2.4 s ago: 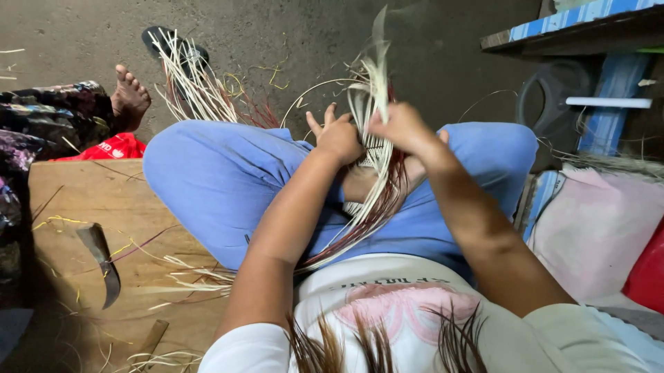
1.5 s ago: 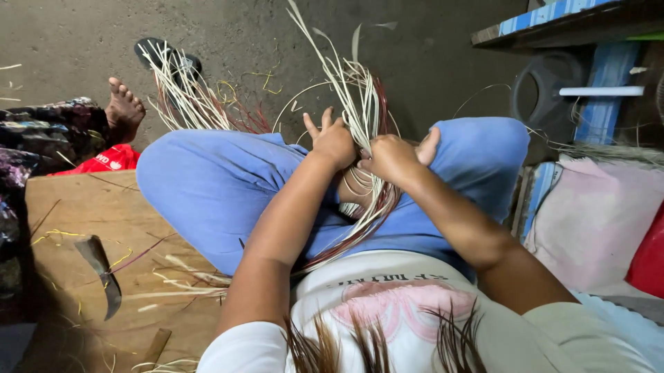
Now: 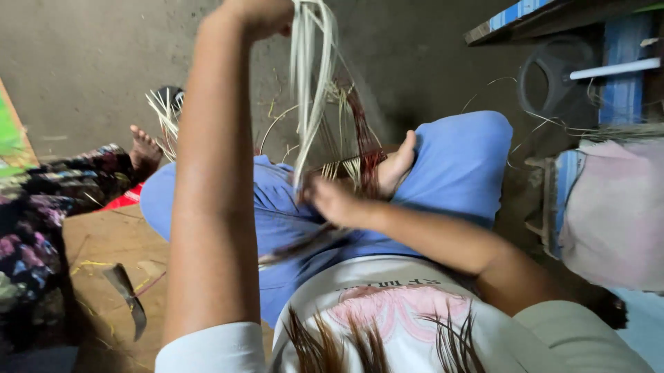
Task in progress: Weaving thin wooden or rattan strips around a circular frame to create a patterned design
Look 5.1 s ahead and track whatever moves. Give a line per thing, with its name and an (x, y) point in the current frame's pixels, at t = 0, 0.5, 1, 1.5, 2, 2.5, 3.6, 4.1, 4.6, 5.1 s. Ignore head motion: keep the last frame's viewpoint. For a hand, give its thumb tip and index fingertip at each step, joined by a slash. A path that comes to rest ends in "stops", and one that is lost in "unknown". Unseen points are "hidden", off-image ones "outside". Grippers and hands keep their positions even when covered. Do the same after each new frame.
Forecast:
woven band with cream and maroon rattan strips: (337, 166) (346, 163) (342, 160) (350, 161) (349, 162) (338, 165) (338, 171) (319, 161) stops
right hand: (306, 192)/(302, 194) (303, 245)/(302, 240) (257, 329)/(247, 328) (364, 170)/(360, 146) (369, 191)/(360, 183) (345, 208)/(334, 207) (317, 170)/(315, 162) (316, 207)/(326, 192) (304, 180)/(318, 179) (308, 182)/(310, 169)

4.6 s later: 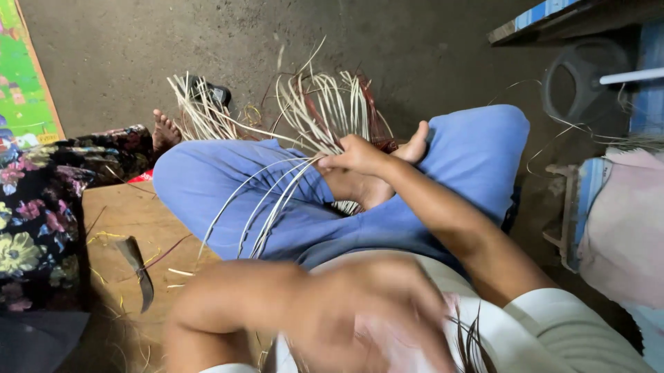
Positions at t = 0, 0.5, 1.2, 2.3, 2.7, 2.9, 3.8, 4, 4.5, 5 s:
woven band with cream and maroon rattan strips: (330, 145) (332, 146) (331, 147) (353, 142) (354, 138) (358, 136) stops
right hand: (320, 164)/(334, 165) (324, 165)/(327, 153) (330, 171)/(324, 162) (351, 143)/(358, 134) (354, 148)/(368, 138) (353, 149)/(369, 140) (358, 159)/(372, 152) (351, 137)/(368, 127) (357, 137)/(371, 133) (361, 158)/(373, 150)

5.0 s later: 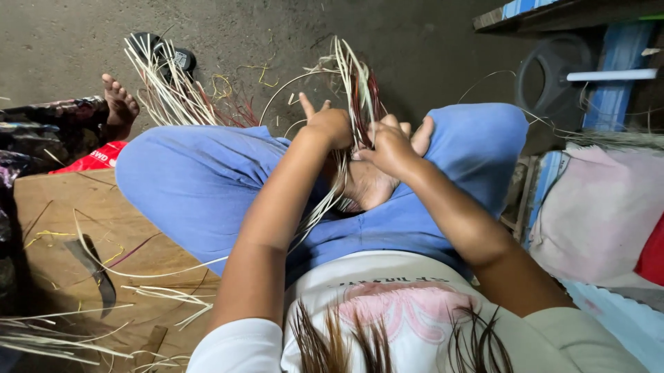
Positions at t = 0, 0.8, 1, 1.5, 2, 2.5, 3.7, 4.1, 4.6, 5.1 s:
left hand: (346, 135)/(346, 126) (347, 138)/(346, 131) (346, 135)/(344, 132) (352, 132)/(351, 137) (353, 132)/(346, 128) (346, 135)/(328, 138) (349, 139)/(348, 137) (348, 136)/(346, 133) (356, 144)/(352, 139) (356, 143)/(355, 139)
right hand: (359, 154)/(371, 146) (357, 133)/(373, 131) (359, 132)/(371, 130) (356, 129)/(365, 127) stops

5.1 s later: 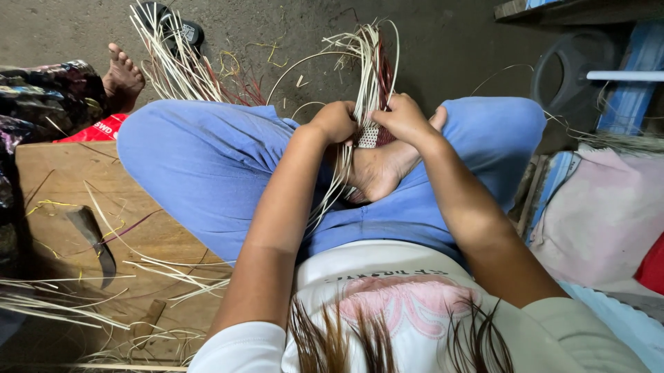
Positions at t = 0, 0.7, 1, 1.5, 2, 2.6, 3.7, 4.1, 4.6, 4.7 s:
right hand: (366, 118)/(374, 116) (366, 127)/(373, 116) (365, 132)/(379, 124) (361, 100)/(381, 95) (367, 121)/(380, 117) (370, 84)/(371, 75) (369, 89)/(383, 88) (368, 121)/(381, 114) (375, 77)/(395, 71) (373, 101)/(394, 89)

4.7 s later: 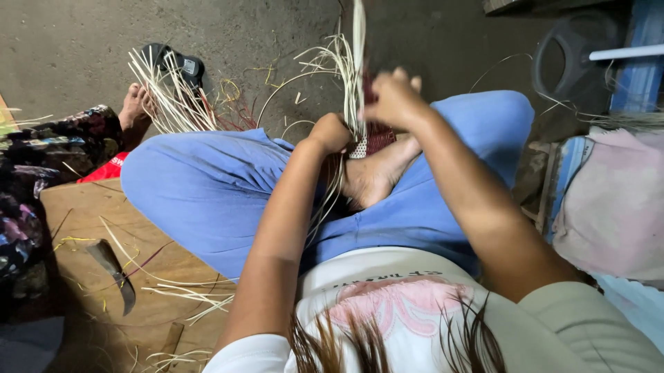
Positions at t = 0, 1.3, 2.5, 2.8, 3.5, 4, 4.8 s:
left hand: (352, 135)/(351, 131) (358, 131)/(356, 128) (357, 132)/(356, 129) (358, 131)/(354, 133) (363, 129)/(355, 129) stops
right hand: (358, 115)/(377, 102) (359, 123)/(371, 112) (364, 125)/(380, 119) (369, 147)/(381, 136) (373, 122)/(383, 119) (369, 130)/(380, 125) (368, 122)/(379, 117)

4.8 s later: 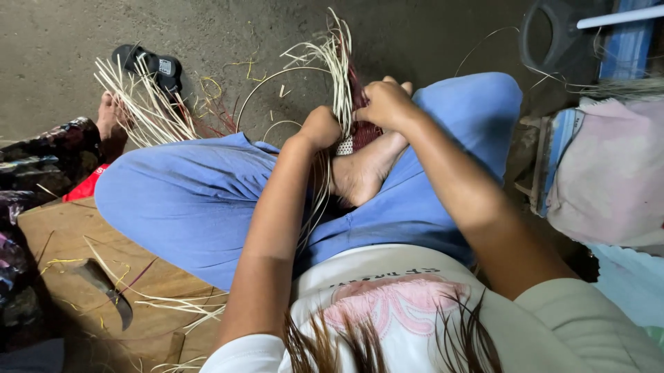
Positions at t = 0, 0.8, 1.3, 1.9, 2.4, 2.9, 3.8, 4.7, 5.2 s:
right hand: (354, 116)/(365, 110) (367, 129)/(376, 120) (357, 118)/(369, 113) (364, 128)/(374, 123) (353, 77)/(361, 79) (360, 117)/(371, 112) (364, 115)/(372, 107) (365, 114)/(369, 103) (367, 124)/(373, 120)

